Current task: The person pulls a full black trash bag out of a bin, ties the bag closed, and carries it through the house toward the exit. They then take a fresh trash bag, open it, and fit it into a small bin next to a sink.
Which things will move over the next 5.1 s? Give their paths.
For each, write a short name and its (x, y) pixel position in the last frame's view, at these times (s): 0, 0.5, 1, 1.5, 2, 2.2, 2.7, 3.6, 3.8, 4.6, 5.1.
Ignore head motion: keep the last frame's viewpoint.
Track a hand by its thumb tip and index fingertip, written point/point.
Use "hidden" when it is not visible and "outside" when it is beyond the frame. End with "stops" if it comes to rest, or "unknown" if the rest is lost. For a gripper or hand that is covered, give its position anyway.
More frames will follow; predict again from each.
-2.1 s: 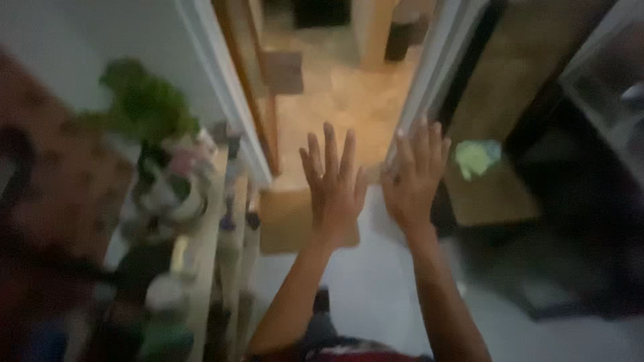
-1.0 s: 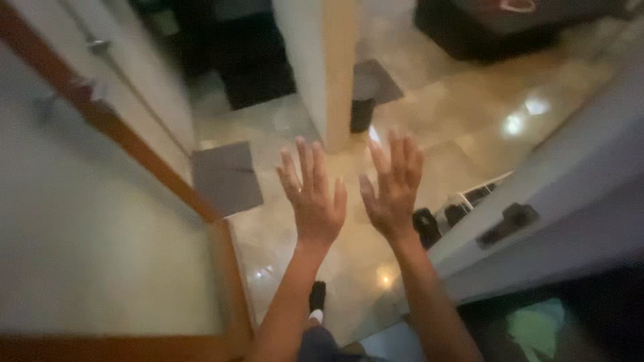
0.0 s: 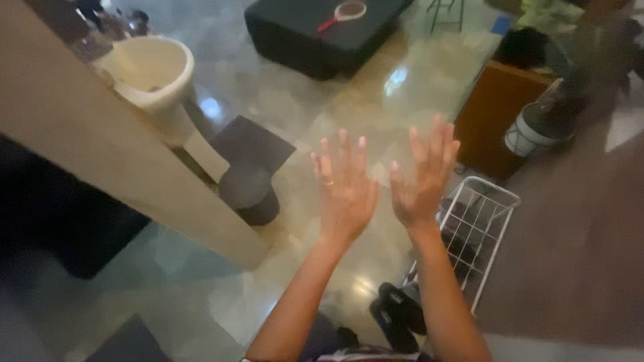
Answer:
left hand: (374, 178)/(359, 142) (398, 132)/(388, 94) (335, 106)/(312, 77) (233, 123)/(193, 107) (189, 220)/(142, 237) (206, 274)/(170, 306) (283, 298)/(269, 330) (315, 269)/(307, 298) (323, 260)/(315, 288) (342, 270)/(341, 294) (334, 293)/(328, 304)
right hand: (392, 162)/(412, 129) (416, 131)/(437, 95) (356, 104)/(362, 68) (253, 116)/(236, 84) (197, 197)/(162, 181) (205, 242)/(164, 240) (259, 278)/(229, 295) (285, 244)/(265, 257) (286, 234)/(266, 247) (277, 234)/(265, 244) (260, 242)/(259, 244)

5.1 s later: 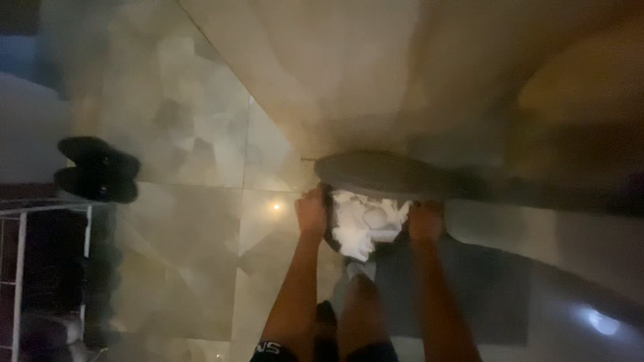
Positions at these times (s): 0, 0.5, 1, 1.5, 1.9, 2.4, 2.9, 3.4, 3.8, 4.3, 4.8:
black trash bag filled with white paper: (368, 219) (366, 224) (365, 226) (367, 234) (369, 228) (377, 224) (384, 212) (387, 211) (421, 218) (423, 133) (386, 166)
left hand: (318, 192)/(318, 181) (330, 204)/(326, 200) (343, 213)/(345, 211) (352, 214)/(353, 216) (353, 219)/(354, 213) (351, 224)/(352, 217) (359, 217)/(360, 212) (360, 202)/(360, 196) (397, 206)/(393, 195) (395, 108)/(391, 95) (357, 133)/(348, 124)
right hand: (417, 195)/(417, 193) (399, 199)/(405, 197) (371, 186)/(374, 182) (351, 198)/(354, 193) (361, 193)/(363, 189) (410, 201)/(413, 197) (421, 200)/(422, 198) (424, 189)/(426, 189) (473, 195)/(474, 192) (479, 94)/(483, 95) (431, 126)/(436, 122)

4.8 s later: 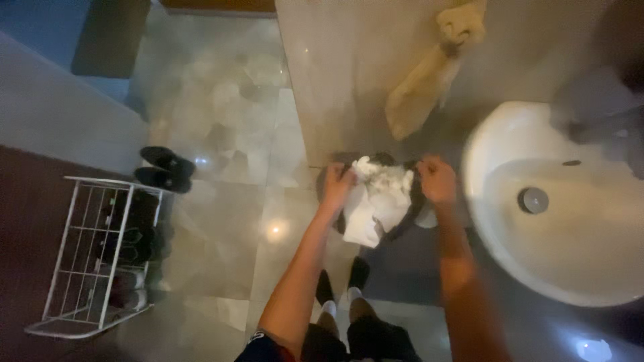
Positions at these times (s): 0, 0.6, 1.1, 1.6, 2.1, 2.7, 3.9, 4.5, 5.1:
black trash bag filled with white paper: (380, 196) (366, 208) (363, 206) (377, 215) (382, 220) (381, 229) (365, 224) (361, 213) (355, 213)
left hand: (354, 165)/(346, 158) (338, 186)/(334, 179) (329, 200)/(328, 187) (338, 210)/(340, 198) (339, 219)/(338, 207) (332, 220)/(331, 211) (341, 215)/(337, 203) (333, 203)/(327, 192) (352, 218)/(357, 202)
right hand: (419, 161)/(424, 158) (392, 184)/(391, 178) (359, 244)/(355, 208) (348, 231)/(343, 207) (340, 225)/(340, 211) (327, 235)/(329, 226) (354, 232)/(352, 216) (397, 217)/(410, 206) (348, 214)/(359, 189)

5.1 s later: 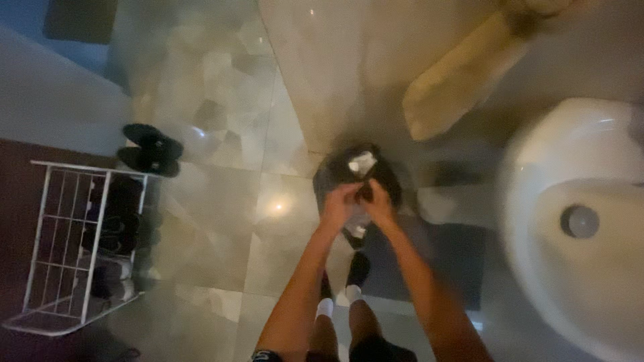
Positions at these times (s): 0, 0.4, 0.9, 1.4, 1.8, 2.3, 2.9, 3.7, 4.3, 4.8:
black trash bag filled with white paper: (359, 191) (362, 188) (363, 188) (352, 169) (333, 166) (343, 154) (331, 162) (330, 157) (336, 134) (334, 135)
left hand: (356, 196)/(361, 180) (361, 217)/(337, 164) (341, 180)/(337, 172) (328, 158)/(325, 143) (331, 140)/(326, 130) (309, 111)/(332, 110) (302, 112)/(347, 111) (343, 115)/(346, 107) (342, 108)/(347, 104) (335, 116)/(349, 90)
right hand: (352, 192)/(364, 166) (363, 189)/(366, 175) (347, 198)/(348, 185) (349, 156)/(348, 148) (349, 135)/(349, 137) (345, 114)/(341, 102) (351, 113)/(346, 94) (340, 101)/(337, 83) (347, 140)/(359, 117) (363, 100)/(358, 90)

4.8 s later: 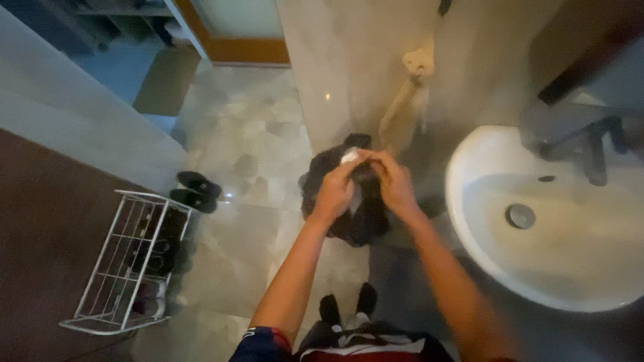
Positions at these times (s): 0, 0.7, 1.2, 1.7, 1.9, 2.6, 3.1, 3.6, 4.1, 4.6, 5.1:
black trash bag filled with white paper: (348, 195) (349, 205) (349, 233) (354, 238) (359, 238) (368, 247) (365, 256) (366, 265) (363, 270) (365, 256) (366, 258)
left hand: (349, 178)/(360, 156) (354, 186)/(360, 169) (354, 209)/(355, 197) (355, 227)/(358, 216) (356, 230)/(357, 218) (363, 242)/(362, 232) (352, 248)/(349, 233) (348, 244)/(346, 240) (353, 252)/(347, 246) (351, 221)/(347, 232) (342, 222)/(346, 241)
right hand: (373, 164)/(369, 156) (359, 190)/(363, 167) (362, 226)/(360, 221) (358, 239)/(362, 233) (362, 238)/(364, 235) (371, 246)/(372, 243) (367, 257)/(369, 256) (380, 295)/(382, 289) (385, 315)/(386, 305) (361, 245)/(360, 249) (366, 252)/(365, 251)

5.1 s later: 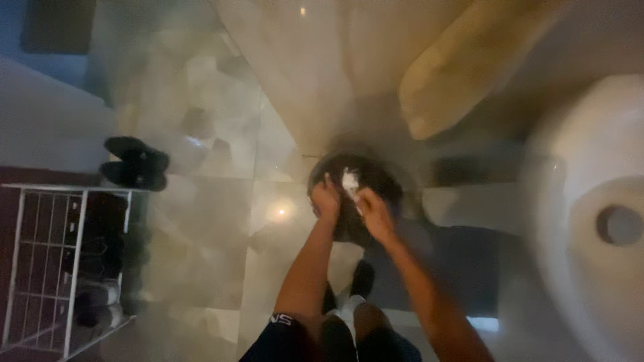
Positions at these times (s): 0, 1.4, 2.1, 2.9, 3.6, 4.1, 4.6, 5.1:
left hand: (328, 164)/(333, 183) (350, 188)/(351, 187) (353, 185)/(354, 185) (345, 169)/(343, 171) (349, 155)/(346, 152) (347, 176)/(346, 170) (351, 197)/(354, 193) (335, 193)/(329, 183)
right hand: (354, 194)/(353, 193) (348, 183)/(346, 181) (351, 190)/(353, 186) (369, 201)/(372, 199) (375, 216)/(380, 214) (384, 196)/(381, 186) (360, 188)/(360, 188) (370, 184)/(367, 179)

